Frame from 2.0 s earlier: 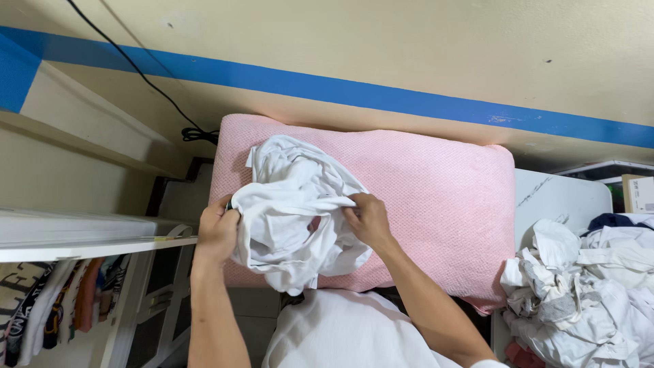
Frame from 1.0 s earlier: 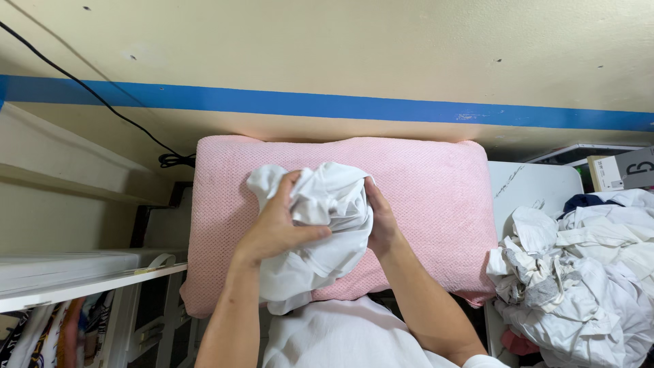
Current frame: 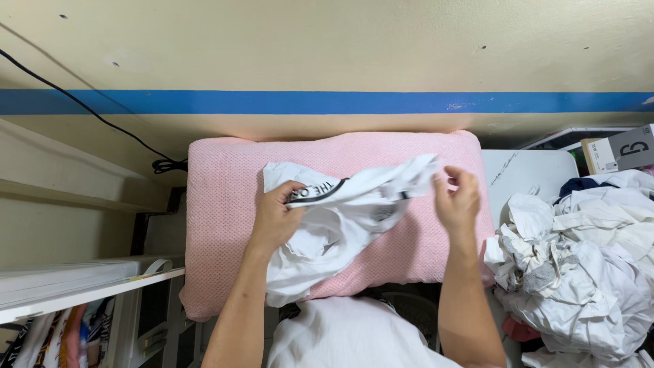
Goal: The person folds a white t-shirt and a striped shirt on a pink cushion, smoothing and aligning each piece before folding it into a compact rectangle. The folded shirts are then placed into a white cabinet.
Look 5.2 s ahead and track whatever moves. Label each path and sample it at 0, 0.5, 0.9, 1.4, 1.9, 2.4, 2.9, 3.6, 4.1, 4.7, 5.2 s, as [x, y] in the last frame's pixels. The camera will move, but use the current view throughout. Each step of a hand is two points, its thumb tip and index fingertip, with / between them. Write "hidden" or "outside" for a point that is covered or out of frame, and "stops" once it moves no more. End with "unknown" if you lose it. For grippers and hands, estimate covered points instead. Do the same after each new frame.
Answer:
white Vans logo t-shirt: [329, 220] [333, 212] [504, 163] [311, 211] [311, 208] [318, 233] [324, 231] [317, 242] [325, 246] [326, 241] [338, 229]
left hand: [305, 203]/[307, 192] [282, 202]/[274, 182] [388, 136]/[396, 115] [202, 210]/[187, 187] [326, 261]/[324, 251] [288, 284]/[291, 277] [264, 188]/[263, 175] [254, 217]/[253, 208] [265, 209]/[264, 202] [265, 218]/[265, 211] [224, 209]/[226, 205]
right hand: [435, 171]/[449, 165] [413, 170]/[420, 170] outside/[653, 179] [281, 301]/[273, 289] [420, 165]/[416, 165] [426, 268]/[428, 276] [416, 181]/[416, 185] [477, 229]/[486, 242] [471, 254]/[470, 253] [480, 229]/[476, 226] [490, 248]/[492, 240]

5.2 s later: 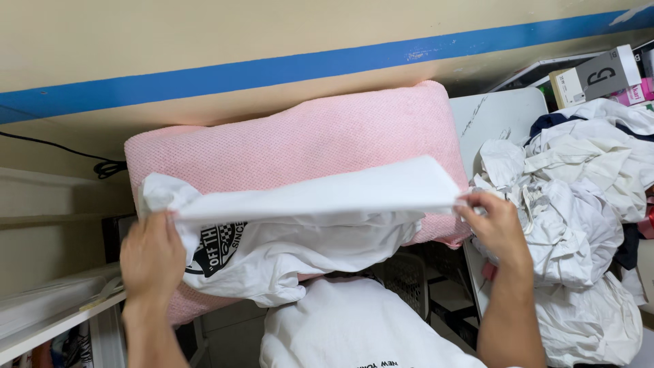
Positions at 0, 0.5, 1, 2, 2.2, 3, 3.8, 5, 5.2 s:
white Vans logo t-shirt: [301, 220] [327, 219] [326, 188] [316, 181] [316, 181] [306, 185] [291, 166] [332, 164] [339, 157]
left hand: [168, 223]/[171, 216] [155, 250]/[159, 244] [202, 116]/[200, 105] [192, 165]/[166, 168] [157, 164]/[141, 163] [197, 238]/[174, 241] [261, 260]/[258, 250] [424, 91]/[422, 82] [419, 86]/[416, 86]
right hand: [462, 210]/[463, 200] [536, 185]/[529, 184] [460, 76]/[456, 80] [424, 120]/[434, 127] [430, 115]/[436, 121] [435, 206]/[436, 200] [437, 228]/[429, 220] [472, 253]/[480, 256] [484, 256]/[488, 261]

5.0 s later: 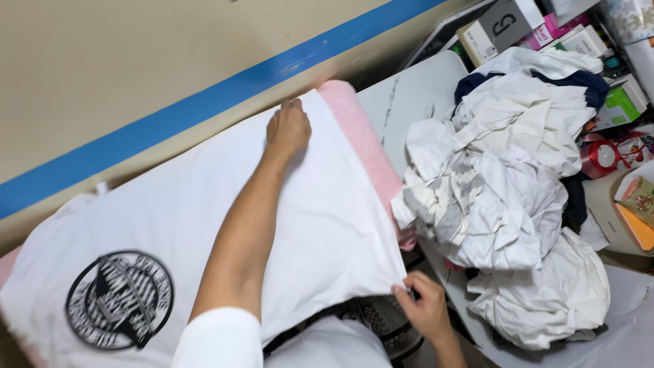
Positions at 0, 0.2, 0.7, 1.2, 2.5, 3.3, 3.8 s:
white Vans logo t-shirt: [209, 240] [223, 223] [242, 201] [210, 242] [188, 231] [169, 250] [169, 266]
left hand: [303, 117]/[300, 105] [307, 104]/[306, 103] [309, 79]/[309, 70] [204, 173]/[183, 159] [25, 279]/[5, 280] [162, 359]/[159, 367] outside
right hand: [395, 289]/[405, 288] [412, 283]/[419, 286] [412, 263]/[413, 269] [332, 236]/[337, 237] [65, 202]/[65, 172] [69, 367]/[58, 350] outside/[70, 347]

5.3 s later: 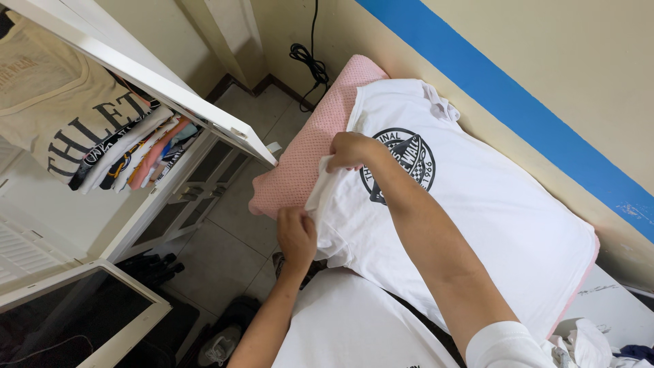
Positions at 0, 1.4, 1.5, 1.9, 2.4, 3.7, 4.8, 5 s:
white Vans logo t-shirt: [450, 210] [442, 204] [441, 204] [436, 212] [427, 205] [448, 203] [455, 191] [453, 194]
left hand: [310, 211]/[305, 209] [294, 202]/[286, 194] [320, 172]/[316, 160] [368, 67]/[364, 63] [318, 209]/[320, 183] [371, 148]/[373, 144] [310, 148]/[310, 140] [313, 145]/[310, 138]
right hand: [329, 170]/[336, 166] [323, 145]/[320, 136] [348, 153]/[351, 146] [330, 243]/[337, 222] [374, 286]/[397, 271] [529, 342]/[531, 337] [383, 142]/[404, 129] [415, 116]/[415, 115]

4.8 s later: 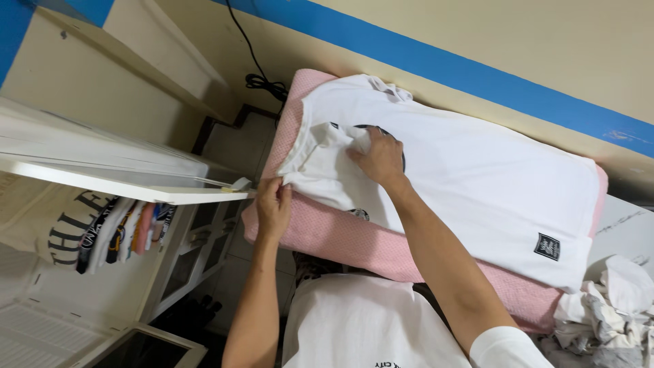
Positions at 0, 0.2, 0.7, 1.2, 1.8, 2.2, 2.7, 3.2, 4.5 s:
white Vans logo t-shirt: [434, 174] [433, 178] [431, 173] [429, 171] [422, 166] [438, 174] [427, 176] [427, 176] [434, 176]
left hand: [289, 186]/[286, 178] [290, 181]/[286, 175] [287, 174]/[284, 176] [284, 176]/[279, 178] [273, 173]/[269, 178] [291, 176]/[279, 175] [348, 202]/[349, 210] [348, 202]/[346, 210] [543, 226]/[543, 213]
right hand: [352, 154]/[367, 134] [370, 122]/[371, 118] [376, 135]/[382, 131] [385, 143]/[390, 142] [408, 184]/[417, 178] [470, 219]/[474, 199] [558, 237]/[561, 238] [552, 262]/[547, 261] [557, 275]/[564, 266]

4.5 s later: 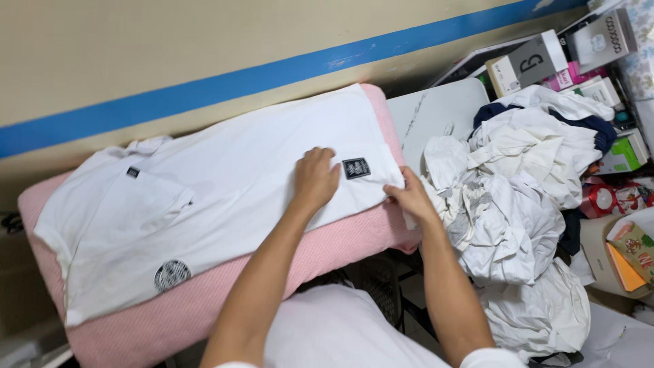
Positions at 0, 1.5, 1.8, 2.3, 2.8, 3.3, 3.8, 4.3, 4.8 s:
white Vans logo t-shirt: [225, 194] [249, 179] [239, 187] [228, 190] [217, 196] [199, 200] [188, 205] [191, 200] [216, 196]
left hand: [337, 166]/[331, 155] [154, 278]/[170, 283] [148, 292]/[168, 296] [97, 310]/[82, 321] [99, 313]/[94, 308] [75, 318]/[82, 310] [49, 325]/[47, 320] [71, 314]/[62, 313] [104, 300]/[86, 296]
right hand: [385, 189]/[390, 174] [392, 171]/[395, 176] [396, 177]/[399, 181] [363, 166]/[379, 156] [158, 215]/[163, 182] [169, 212]/[180, 183] [188, 220]/[198, 191] [197, 223]/[204, 197] [191, 288]/[182, 258]

